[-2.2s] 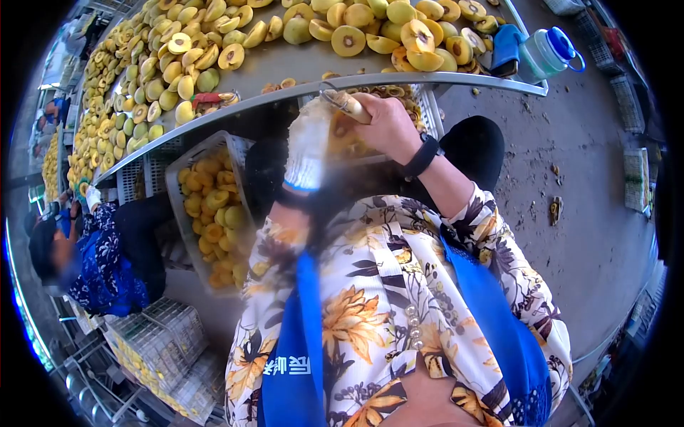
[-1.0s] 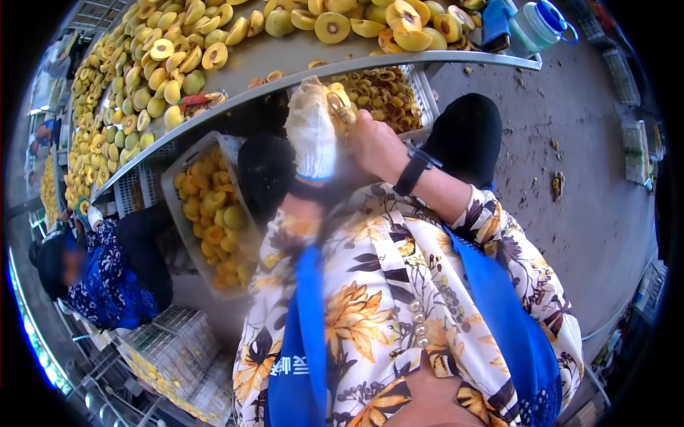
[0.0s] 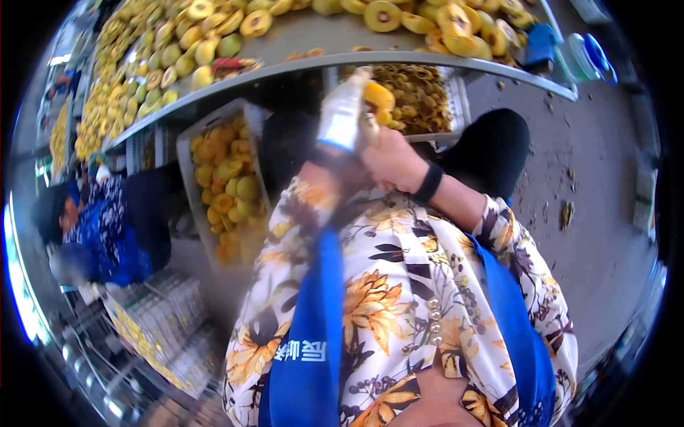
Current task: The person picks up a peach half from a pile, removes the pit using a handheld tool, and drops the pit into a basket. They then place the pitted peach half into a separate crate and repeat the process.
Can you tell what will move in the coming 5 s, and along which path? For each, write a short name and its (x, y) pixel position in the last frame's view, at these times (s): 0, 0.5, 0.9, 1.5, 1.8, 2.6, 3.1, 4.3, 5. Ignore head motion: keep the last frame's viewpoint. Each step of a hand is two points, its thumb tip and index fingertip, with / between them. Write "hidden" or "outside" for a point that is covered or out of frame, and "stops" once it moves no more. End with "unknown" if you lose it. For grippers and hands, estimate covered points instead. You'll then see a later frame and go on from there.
pitting tool with pale handle: (368, 124) (370, 112) (378, 117) (429, 59) (401, 37) (375, 95) (362, 99) (374, 114) (423, 89)
yellow peach half: (376, 99) (255, 118) hidden hidden hidden hidden hidden hidden hidden
yellow peach half: (382, 17) (382, 17) (382, 17) (384, 21) (374, 44) (368, 82) (362, 81) (223, 157) hidden
left hand: (362, 73)/(370, 78) (223, 105)/(256, 104) (280, 53)/(266, 49) (383, 18)/(361, 11) (347, 25)/(360, 20) (364, 44)/(380, 62) (340, 52)/(350, 54) (218, 137)/(215, 141) (375, 25)/(361, 15)
right hand: (370, 154)/(366, 155) (359, 141)/(358, 136) (382, 139)/(386, 140) (414, 77)/(429, 57) (376, 53)/(389, 41) (380, 120)/(386, 114) (358, 124)/(359, 116) (366, 132)/(373, 136) (407, 103)/(409, 97)

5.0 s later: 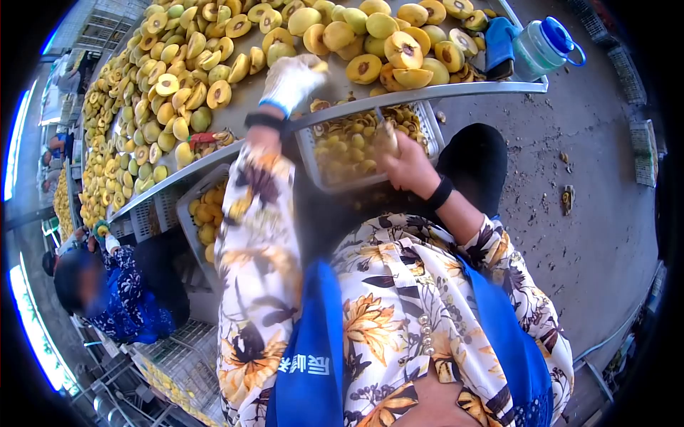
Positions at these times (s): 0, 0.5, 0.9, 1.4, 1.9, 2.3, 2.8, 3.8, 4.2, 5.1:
pitting tool with pale handle: (388, 133) (328, 141) (335, 143) (336, 148) (340, 143) (336, 152) (329, 166) (400, 150) (374, 109) (338, 157)
yellow peach half: (317, 68) (310, 130) (319, 135) (314, 135) (327, 133) (328, 130) (330, 143) hidden hidden hidden
yellow peach half: (363, 68) (363, 68) (363, 68) (363, 68) (363, 68) (363, 68) (363, 68) (370, 70) (343, 129) (329, 148)
left hand: (332, 79)/(318, 69) (277, 125)/(292, 116) (285, 124)/(306, 116) (293, 110)/(312, 112) (296, 121)/(316, 113) (301, 114)/(315, 113) (307, 114)/(326, 120) (369, 69)/(366, 59) (335, 143)/(341, 106) (323, 133)/(323, 128)
right hand: (375, 152)/(377, 144) (318, 155)/(326, 146) (335, 170)/(348, 162) (341, 170)/(351, 160) (345, 170)/(353, 158) (339, 175)/(346, 163) (330, 195)/(328, 192) (394, 163)/(396, 158) (359, 122)/(355, 108) (348, 182)/(356, 171)

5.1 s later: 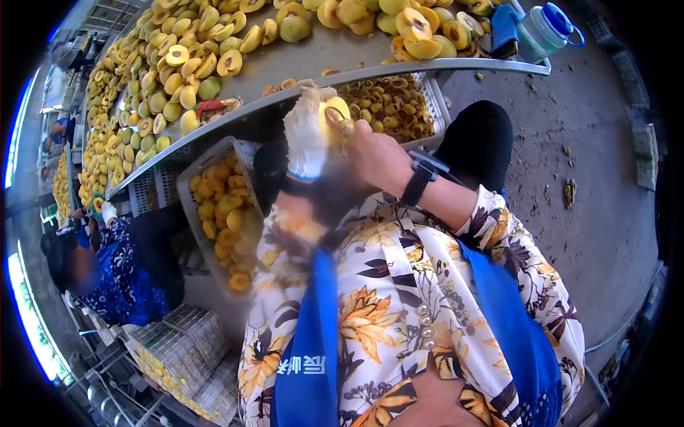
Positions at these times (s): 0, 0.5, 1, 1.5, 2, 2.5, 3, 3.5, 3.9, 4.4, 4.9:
pitting tool with pale handle: (343, 125) (345, 121) (341, 137) (348, 139) (383, 133) (411, 80) (348, 120) (347, 121) (344, 130) (350, 145) (348, 146)
yellow peach half: (335, 114) (329, 106) (341, 115) (230, 162) hidden hidden hidden hidden hidden hidden hidden
yellow peach half: (414, 25) (414, 25) (414, 25) (414, 25) (421, 26) (381, 81) (333, 146) (303, 132) (326, 128) (333, 137) (345, 125)
left hand: (329, 96)/(329, 96) (299, 84)/(325, 88) (324, 92)/(342, 100) (212, 146)/(230, 151) (416, 22)/(394, 15) (375, 80)/(363, 53) (323, 123)/(328, 109) (277, 113)/(287, 107) (301, 107)/(312, 104) (331, 110)/(340, 105) (330, 105)/(336, 106)
right hand: (352, 150)/(361, 140) (348, 148)/(351, 144) (340, 166)/(345, 165) (354, 164)/(355, 161) (386, 151)/(394, 144) (391, 96)/(393, 71) (340, 132)/(344, 112) (338, 142)/(351, 129) (352, 151)/(357, 141) (358, 163)/(362, 157) (349, 175)/(353, 177)

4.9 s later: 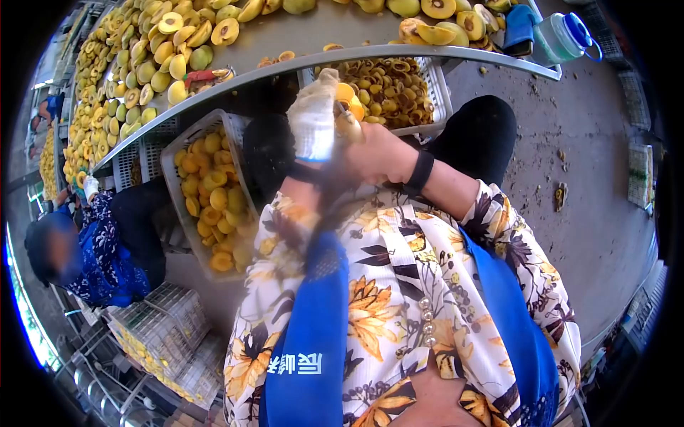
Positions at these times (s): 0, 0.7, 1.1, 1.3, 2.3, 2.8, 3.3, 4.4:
pitting tool with pale handle: (349, 124) (338, 128) (425, 31) (427, 14) (374, 93) (362, 97) (360, 99) (365, 110)
yellow peach half: (348, 101) (276, 95) hidden hidden hidden hidden hidden hidden
yellow peach half: (436, 35) (436, 35) (451, 30) (427, 24) (358, 86) (347, 90) (352, 90) hidden
left hand: (333, 79)/(339, 81) (245, 80)/(274, 81) (201, 153)/(194, 161) (261, 93)/(253, 89) (317, 49)/(351, 61) (326, 43)/(350, 69) (340, 45)/(352, 62) (210, 140)/(205, 150)
right hand: (348, 156)/(353, 158) (336, 155)/(336, 152) (420, 47)/(434, 34) (422, 30)/(438, 26) (379, 115)/(392, 105) (375, 123)/(383, 113) (368, 123)/(377, 116) (374, 126)/(373, 123)

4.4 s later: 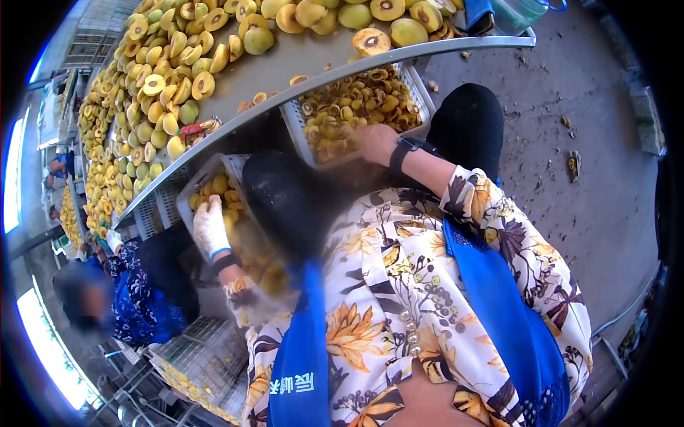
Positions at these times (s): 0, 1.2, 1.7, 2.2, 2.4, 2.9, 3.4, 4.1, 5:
pitting tool with pale handle: (348, 130) (395, 89) (344, 129) (337, 145) (334, 140) (333, 152) (325, 156) (349, 141) (401, 133)
yellow peach half: (371, 43) (354, 100) (325, 120) (326, 137) (318, 132) (325, 128) (321, 128) (241, 163) hidden
left hand: (213, 188)/(212, 196) (318, 108)/(336, 88) (276, 122)/(311, 109) (293, 113)/(318, 110) (282, 115)/(310, 111) (298, 106)/(314, 105) (301, 114)/(309, 112) (209, 157)/(229, 158) (326, 11)/outside
right hand: (359, 144)/(359, 140) (373, 102)/(370, 105) (352, 154)/(364, 143) (352, 168)/(355, 155) (344, 170)/(350, 159) (333, 175)/(336, 171) (330, 184)/(332, 180) (366, 149)/(364, 146) (401, 146)/(398, 133)

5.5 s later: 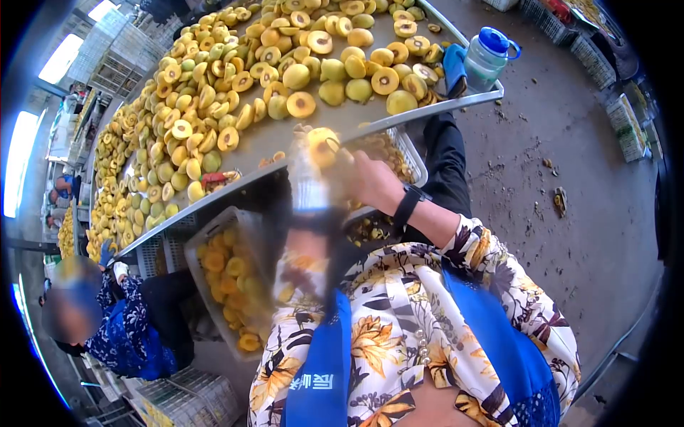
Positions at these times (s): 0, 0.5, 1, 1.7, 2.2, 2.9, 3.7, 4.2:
pitting tool with pale handle: (343, 156) (346, 179) (352, 196) (375, 198) (339, 143) (335, 189) (351, 190) (360, 195)
yellow peach half: (323, 146) (341, 159) (247, 222) hidden hidden hidden hidden hidden
yellow peach half: (301, 105) (301, 105) (301, 105) (303, 99) (316, 157) (329, 175) (235, 256) hidden
greenish peach half: (278, 107) (278, 107) (278, 107) (278, 107) (278, 107) (278, 107) (278, 107) (272, 92)
left hand: (298, 132)/(312, 129) (329, 144)/(329, 142) (234, 207)/(244, 211) (307, 94)/(298, 97) (299, 148)/(315, 140) (315, 162)/(319, 157) (229, 257)/(225, 267) (291, 104)/(274, 94)
right hand: (347, 175)/(359, 168) (351, 207)/(356, 202) (355, 215)/(360, 219) (368, 211)/(374, 199) (327, 163)/(327, 150) (342, 209)/(348, 201) (348, 208)/(353, 204) (356, 209)/(365, 202)

